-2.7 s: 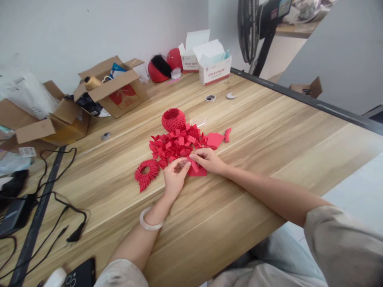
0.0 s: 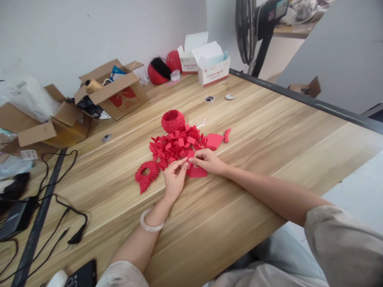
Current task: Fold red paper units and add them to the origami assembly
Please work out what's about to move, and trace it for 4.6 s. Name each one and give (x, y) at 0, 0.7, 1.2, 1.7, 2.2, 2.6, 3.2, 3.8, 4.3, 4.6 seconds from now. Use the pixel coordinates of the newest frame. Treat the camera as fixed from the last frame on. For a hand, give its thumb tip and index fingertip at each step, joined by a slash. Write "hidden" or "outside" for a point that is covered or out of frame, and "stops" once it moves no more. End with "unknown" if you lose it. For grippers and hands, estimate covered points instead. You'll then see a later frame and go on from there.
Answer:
small folded red paper piece: (190, 157) (191, 157) (186, 161) (185, 162) (186, 162) (187, 162) (187, 165) stops
left hand: (188, 164)/(188, 158) (188, 163)/(188, 160) (187, 163)/(184, 158) (186, 162)/(184, 160) (187, 162)/(185, 163) (186, 162)/(185, 162) (190, 164)/(188, 164) (191, 165)/(190, 165) (191, 167)/(191, 166) (191, 168)/(192, 167)

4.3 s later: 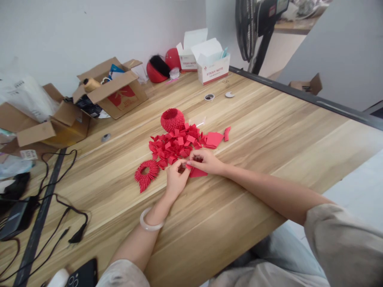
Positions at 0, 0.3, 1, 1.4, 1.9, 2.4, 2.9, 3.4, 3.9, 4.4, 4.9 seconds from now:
left hand: (191, 166)/(191, 165) (190, 167)/(191, 166) (190, 167)/(192, 166) (192, 168)/(192, 167) (189, 164)/(189, 162) (186, 162)/(186, 160) (187, 161)/(185, 162) (186, 161)/(187, 158) (184, 159)/(184, 156) (183, 159)/(186, 155) (187, 161)/(185, 155)
right hand: (186, 164)/(193, 165) (186, 164)/(193, 165) (188, 163)/(193, 165) (188, 163)/(194, 166) (188, 161)/(192, 163) (188, 161)/(189, 164) (188, 163)/(186, 163) (187, 161)/(187, 160) (188, 161)/(189, 159) stops

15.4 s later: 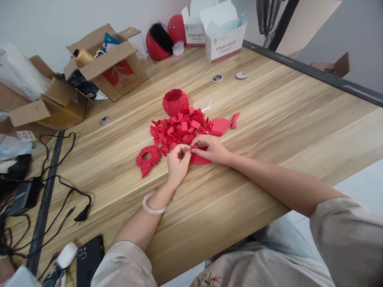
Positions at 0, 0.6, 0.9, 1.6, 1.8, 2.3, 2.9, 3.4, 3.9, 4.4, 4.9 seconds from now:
right hand: (193, 150)/(193, 149) (194, 150)/(191, 150) (193, 149)/(193, 150) (199, 146)/(194, 145) (198, 146)/(194, 145) (200, 143)/(196, 142) (197, 143)/(199, 138) (196, 142)/(195, 139) (193, 147)/(191, 144) (194, 144)/(189, 142) (194, 144)/(188, 145)

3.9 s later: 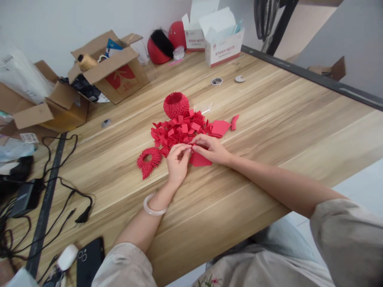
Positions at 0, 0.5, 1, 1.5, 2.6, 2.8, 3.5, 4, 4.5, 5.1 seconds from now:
right hand: (194, 148)/(192, 146) (194, 145)/(190, 144) (194, 146)/(188, 147) (194, 147)/(187, 146) (194, 148)/(187, 147) (195, 147)/(187, 148) (194, 146)/(193, 150) (194, 145)/(194, 149) (195, 145)/(197, 150) (193, 149)/(200, 153)

